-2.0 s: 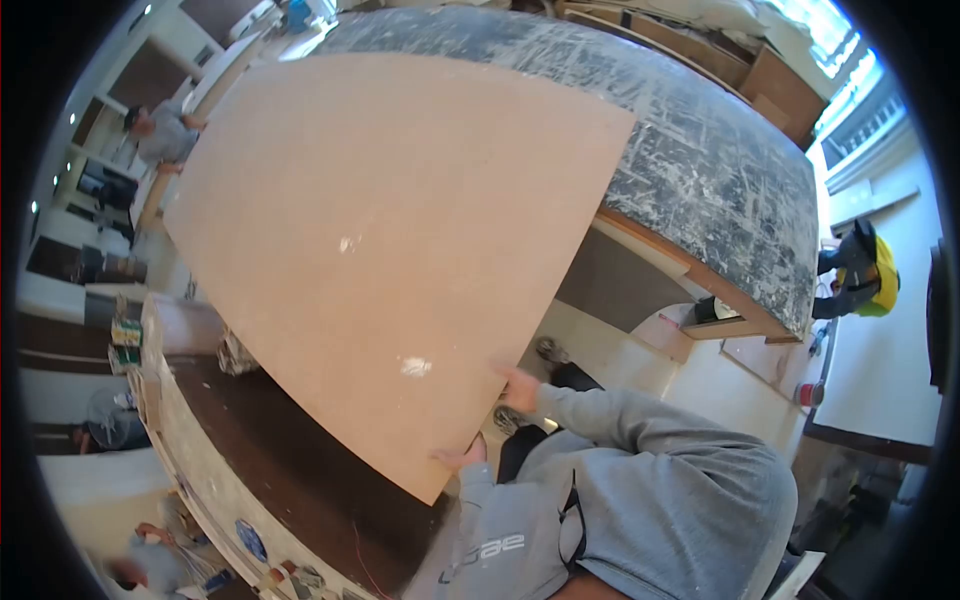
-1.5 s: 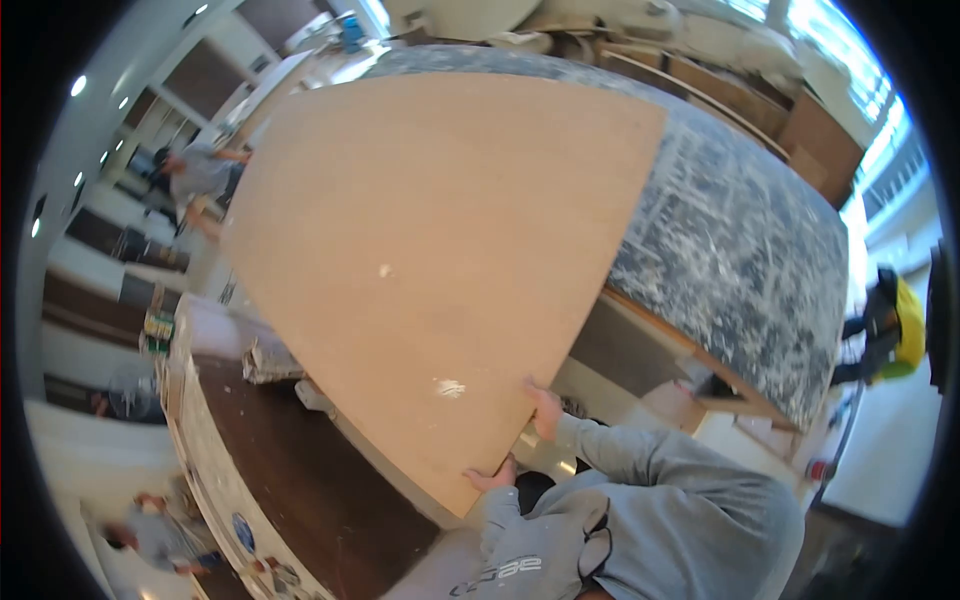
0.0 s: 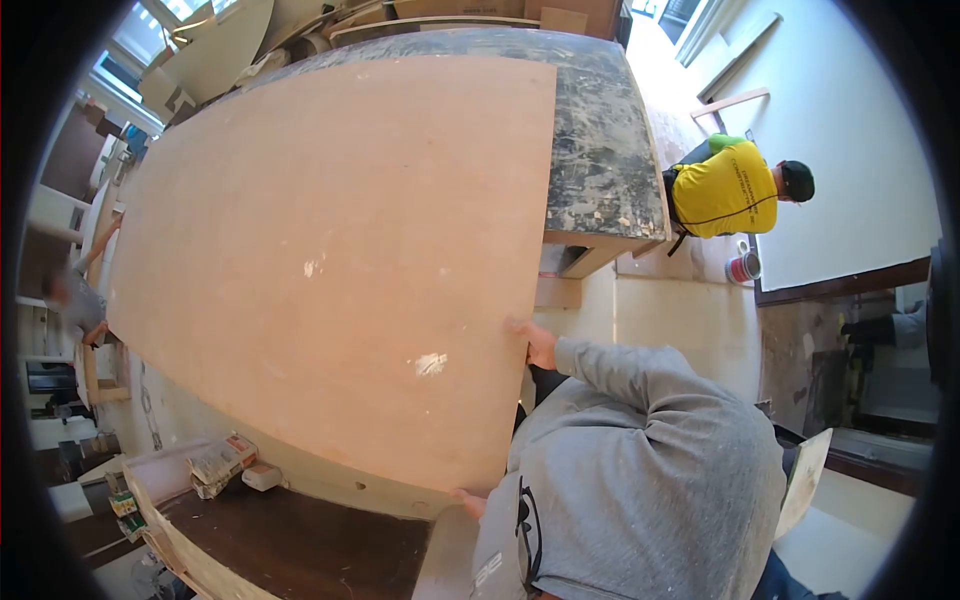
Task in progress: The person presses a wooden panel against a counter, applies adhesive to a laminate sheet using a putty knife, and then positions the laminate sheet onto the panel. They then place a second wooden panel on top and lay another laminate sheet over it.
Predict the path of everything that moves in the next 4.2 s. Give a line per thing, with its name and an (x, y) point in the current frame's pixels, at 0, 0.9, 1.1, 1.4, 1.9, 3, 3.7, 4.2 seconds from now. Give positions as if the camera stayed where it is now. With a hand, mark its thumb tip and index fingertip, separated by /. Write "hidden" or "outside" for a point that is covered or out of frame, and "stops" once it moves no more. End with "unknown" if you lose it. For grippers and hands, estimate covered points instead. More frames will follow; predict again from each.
large pale plywood sheet: (315, 247) (350, 206) (353, 208) (362, 202) (384, 150) (453, 103) (521, 107) (527, 90)
left hand: (444, 494)/(459, 481) (459, 484)/(467, 475) (457, 487)/(465, 479) (460, 482)/(466, 477) (512, 407)/(515, 401) (616, 341)/(605, 335) (607, 354)/(597, 357) (620, 333)/(609, 336)
right hand: (506, 323)/(497, 330) (619, 294)/(623, 300) (617, 298)/(619, 298) (629, 273)/(633, 279) (687, 212)/(692, 223) (667, 186)/(661, 199) (668, 172)/(664, 186) (660, 146)/(657, 154)

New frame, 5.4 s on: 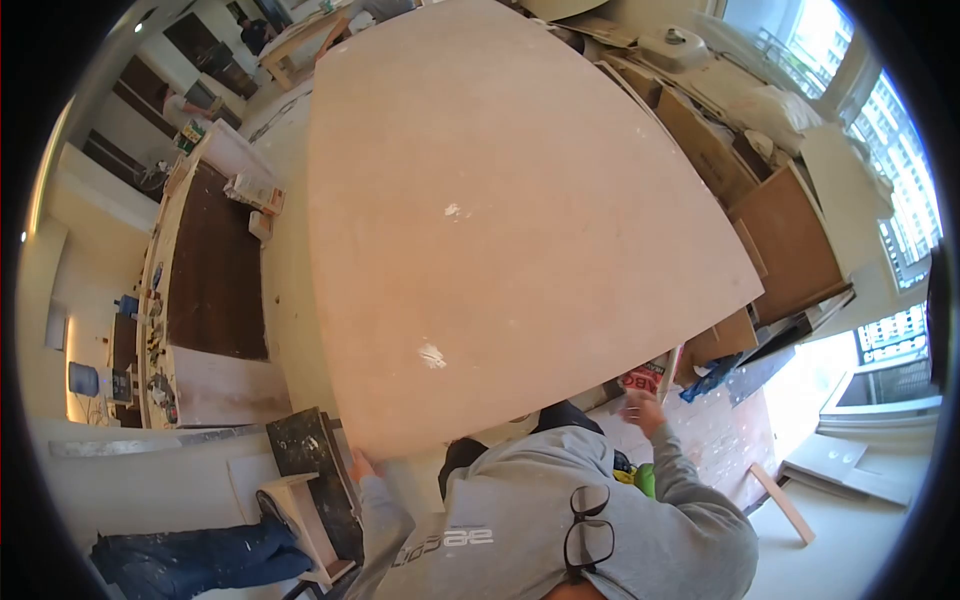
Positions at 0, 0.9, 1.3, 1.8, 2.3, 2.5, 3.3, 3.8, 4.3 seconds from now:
large pale plywood sheet: (487, 187) (509, 255) (502, 201) (484, 165) (468, 156) (468, 156) (459, 158) stops
left hand: (351, 443)/(364, 454) (370, 427)/(383, 422) (372, 429)/(381, 424) (374, 428)/(382, 423) (377, 430)/(385, 425) (377, 430)/(384, 426) (384, 433)/(343, 435) (384, 434)/(344, 427) (383, 435)/(346, 425)
right hand: (634, 392)/(629, 395) (714, 284)/(710, 284) (708, 310)/(711, 286) (714, 288)/(710, 287) stops

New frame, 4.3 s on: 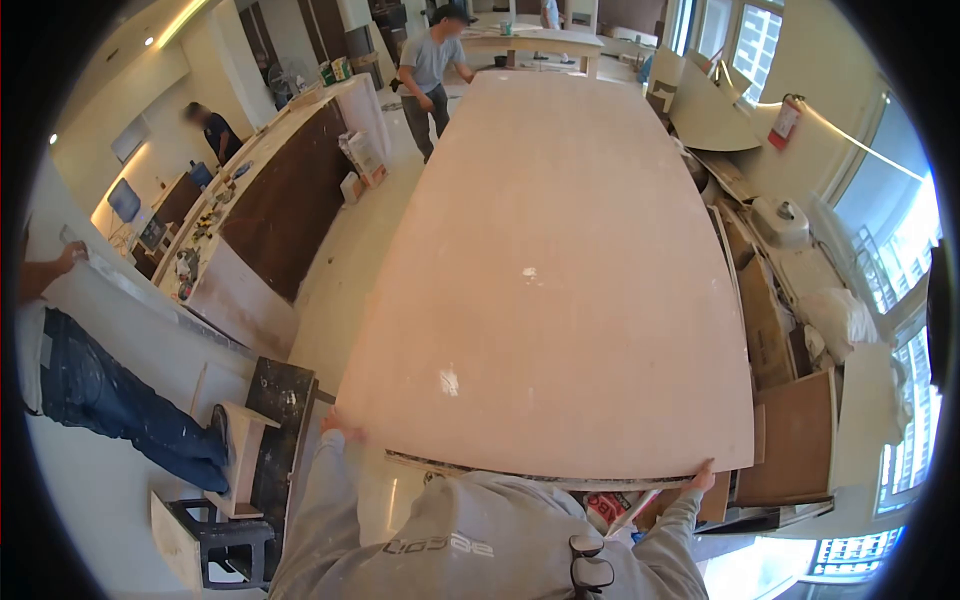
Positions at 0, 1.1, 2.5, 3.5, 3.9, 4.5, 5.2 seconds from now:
large pale plywood sheet: (555, 243) (552, 252) (526, 266) (518, 269) stops
left hand: (364, 432)/(337, 405) (365, 434)/(341, 406) (363, 434)/(332, 403) (301, 452)/(304, 446) (289, 358)/(291, 352) (306, 346)/(310, 344) (335, 329)/(345, 326)
right hand: (713, 456)/(709, 456) (710, 455)/(702, 459) (630, 484)/(639, 489) (508, 448)/(535, 463) (490, 455)/(515, 479) (433, 433)/(452, 448) (390, 382)/(412, 380)

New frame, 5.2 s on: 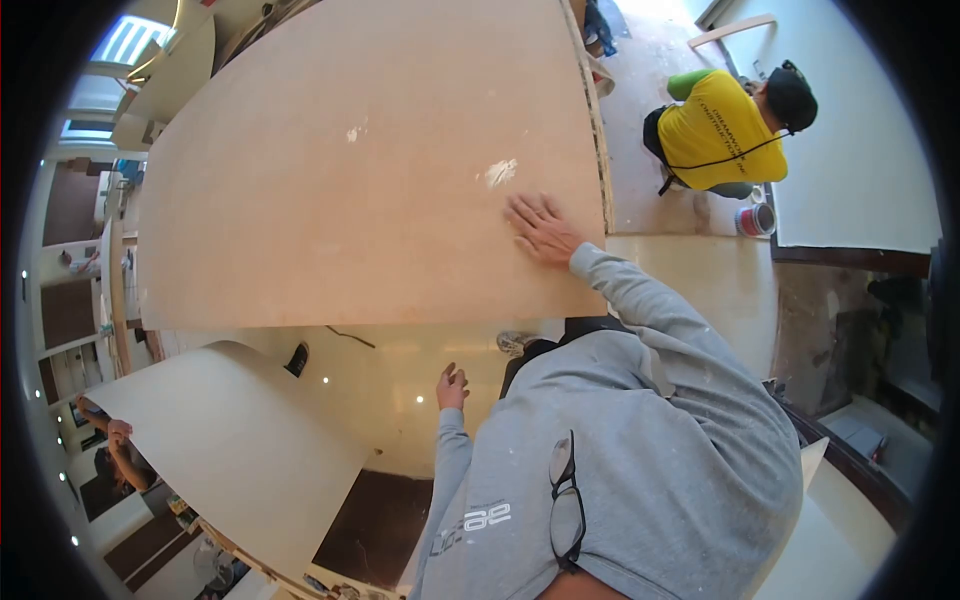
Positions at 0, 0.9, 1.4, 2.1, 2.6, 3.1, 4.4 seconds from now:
left hand: (462, 373)/(453, 365) (527, 371)/(510, 366) (527, 414)/(512, 417) (480, 402)/(464, 395) (449, 417)/(441, 413) (432, 400)/(429, 396) (433, 420)/(430, 415)
right hand: (520, 237)/(510, 206) (561, 147)/(568, 118) (560, 146)/(565, 114) (560, 154)/(566, 123) (485, 286)/(482, 264) (339, 586)/(336, 569) (321, 587)/(316, 592)

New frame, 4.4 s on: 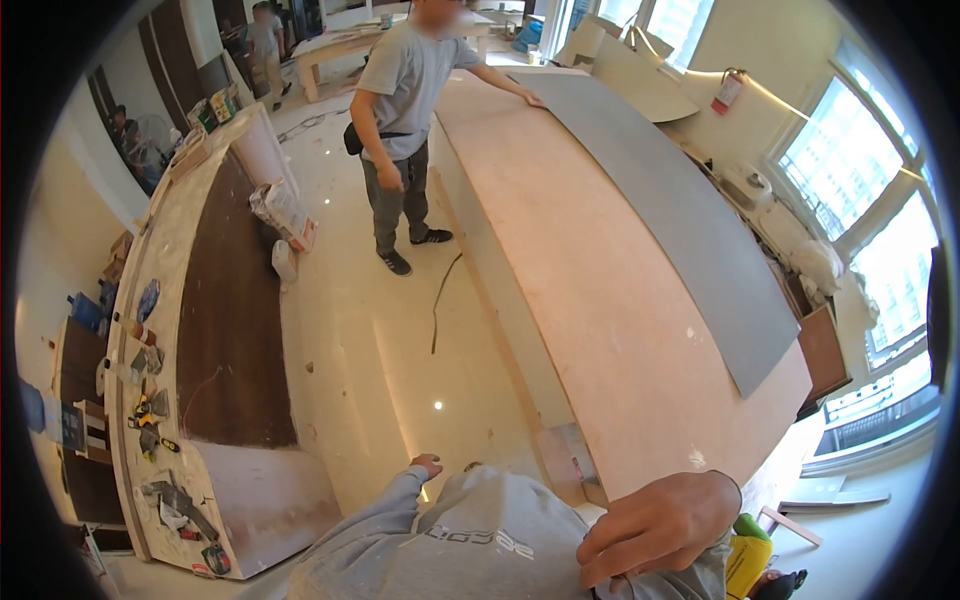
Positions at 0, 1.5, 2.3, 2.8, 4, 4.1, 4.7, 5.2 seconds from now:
left hand: (444, 468)/(439, 459) (413, 479)/(412, 464) (388, 432)/(374, 422) (392, 474)/(385, 480) (284, 348)/(282, 347) (277, 314)/(274, 309) (283, 316)/(284, 319) (400, 290)/(404, 298)
right hand: (617, 578)/(588, 578) (590, 376)/(588, 350) (490, 267)/(486, 260) (385, 336)/(381, 332) (392, 249)/(397, 245) (393, 249)/(400, 246) (437, 340)/(440, 348) (555, 460)/(536, 448)

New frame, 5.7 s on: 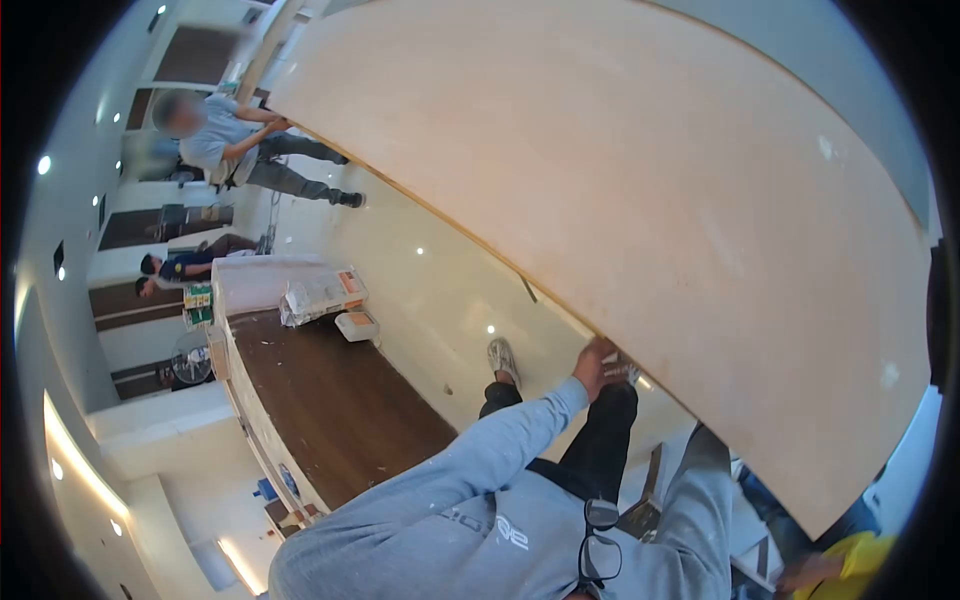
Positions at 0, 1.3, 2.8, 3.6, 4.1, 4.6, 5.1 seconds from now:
yellow wood-grain panel: (465, 235) (320, 374) (234, 450) (465, 281) (553, 226) (592, 196) (633, 145)
left hand: (608, 335)/(616, 334) (384, 484)/(393, 477) (278, 485)/(281, 466) (469, 467)/(489, 455) (423, 336)/(447, 337) (475, 325)/(495, 332) (537, 309)/(561, 313)
right hand: (731, 387)/(715, 381) (503, 485)/(501, 482) (324, 545)/(330, 526) (665, 531)/(676, 507) (739, 500)/(729, 500) (752, 533)/(741, 541) (755, 505)/(740, 479)

